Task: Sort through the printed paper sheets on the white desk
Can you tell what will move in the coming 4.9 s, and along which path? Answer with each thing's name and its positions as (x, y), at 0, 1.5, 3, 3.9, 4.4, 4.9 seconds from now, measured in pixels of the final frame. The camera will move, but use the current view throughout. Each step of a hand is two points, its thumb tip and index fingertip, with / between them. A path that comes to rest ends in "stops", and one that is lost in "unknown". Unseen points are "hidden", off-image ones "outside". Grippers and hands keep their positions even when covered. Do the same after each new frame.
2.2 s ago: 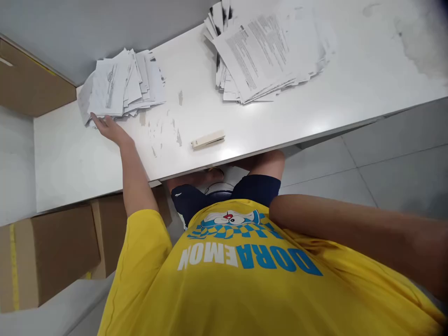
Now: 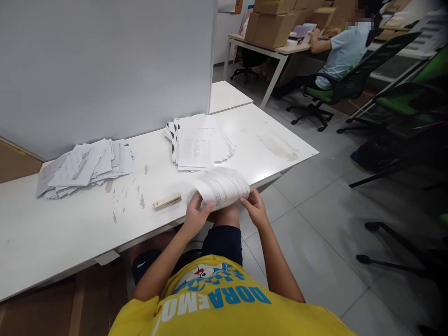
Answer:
printed paper set with dense text: (223, 188) (211, 231) (211, 208) (158, 155) (84, 164) (84, 164)
left hand: (212, 202)/(209, 191) (197, 219)/(201, 213) (175, 203)/(176, 188) (174, 207)/(175, 193) (181, 209)/(176, 193) (177, 204)/(175, 190)
right hand: (241, 198)/(243, 195) (222, 227)/(219, 214) (201, 217)/(204, 219) (142, 182)/(154, 186) (63, 179)/(75, 180) (207, 168)/(214, 163)

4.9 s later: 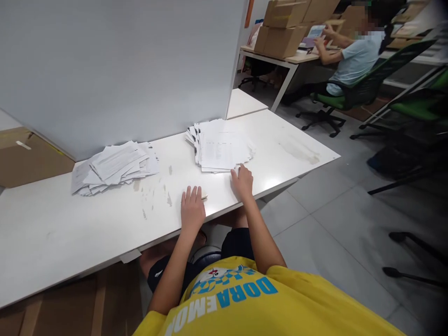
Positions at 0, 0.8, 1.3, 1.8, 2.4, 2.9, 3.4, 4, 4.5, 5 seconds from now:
printed paper set with table: (218, 150) (224, 161) (266, 174) (276, 181) (238, 156) (227, 157) (215, 167) (214, 176) (203, 182) (203, 183)
cream stapler: (196, 202) (203, 198) (209, 196) (209, 196) (209, 196) (209, 196) (209, 196) hidden hidden hidden
left hand: (203, 200)/(200, 186) (215, 166)/(215, 163) (242, 176)/(240, 167) (249, 178)/(252, 174) (228, 162)/(222, 158) (216, 161)/(207, 151) (206, 170)/(196, 163) (194, 178)/(196, 168) (183, 181)/(186, 169) (179, 183)/(173, 172)
right hand: (231, 166)/(236, 162) (242, 171)/(240, 167) (275, 173)/(272, 165) (266, 173)/(261, 163) (258, 176)/(255, 172) (262, 172)/(256, 167) (266, 176)/(254, 170) (246, 179)/(240, 177) (242, 177)/(235, 176) (230, 196)/(230, 185)

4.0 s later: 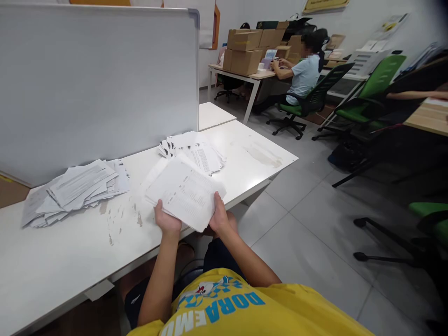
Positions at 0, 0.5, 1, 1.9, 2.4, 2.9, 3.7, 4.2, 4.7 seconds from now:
printed paper set with table: (185, 192) (173, 199) (170, 202) (175, 200) (194, 221) (215, 206) (212, 212) (216, 196) (76, 182)
left hand: (159, 197)/(163, 186) (147, 203)/(153, 189) (141, 206)/(136, 194) (157, 203)/(149, 191) (184, 202)/(183, 193) (176, 212)/(170, 200) (178, 217)/(180, 202) (180, 220)/(179, 205) (177, 218)/(177, 211)
right hand: (214, 193)/(210, 190) (209, 191)/(205, 190) (196, 212)/(198, 201) (212, 219)/(199, 208) (205, 236)/(196, 221) (218, 213)/(219, 203) (208, 218)/(210, 208) (211, 200)/(214, 192) (72, 184)/(75, 187)

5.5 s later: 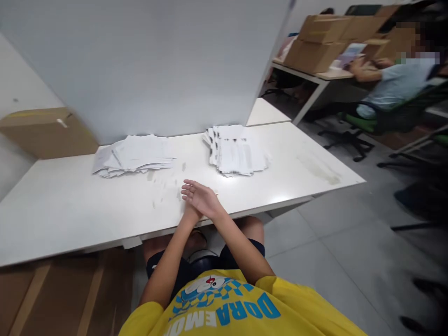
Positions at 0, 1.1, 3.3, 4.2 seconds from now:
printed paper set with black smudges: (235, 156) (238, 160) (255, 187) (234, 164)
left hand: (209, 195)/(212, 189) (202, 188)/(202, 182) (238, 184)/(238, 182) (236, 167)/(222, 156)
right hand: (195, 181)/(187, 182) (253, 172)/(256, 164) (256, 183)/(254, 177) (259, 173)/(252, 169)

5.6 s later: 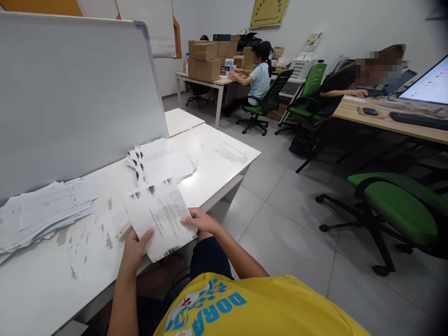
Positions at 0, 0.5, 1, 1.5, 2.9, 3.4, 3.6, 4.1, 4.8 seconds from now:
printed paper set with black smudges: (161, 218) (162, 222) (162, 224) (162, 225) (196, 257) (188, 244) (187, 242) (162, 235) (158, 234)
left hand: (151, 228)/(149, 222) (153, 230)/(150, 224) (153, 231)/(149, 225) (153, 232)/(150, 228) (178, 256)/(183, 247) (169, 246)/(176, 238) (170, 245)/(174, 238) (148, 242)/(144, 232) (147, 232)/(144, 227)

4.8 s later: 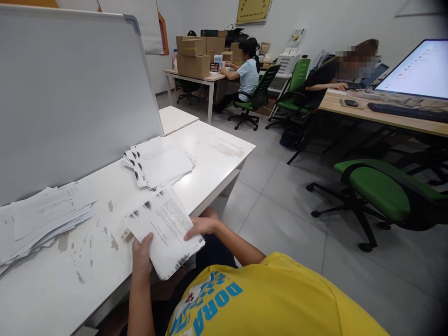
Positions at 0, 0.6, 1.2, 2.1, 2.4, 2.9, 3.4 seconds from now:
printed paper set with black smudges: (165, 231) (189, 218) (184, 219) stops
cream stapler: (129, 234) (139, 226) (141, 228) (145, 222) stops
left hand: (152, 231)/(148, 226) (145, 226)/(145, 214) (147, 229)/(150, 216) stops
right hand: (187, 243)/(174, 233) (185, 230)/(186, 220) (177, 232)/(180, 221) (174, 229)/(175, 222) stops

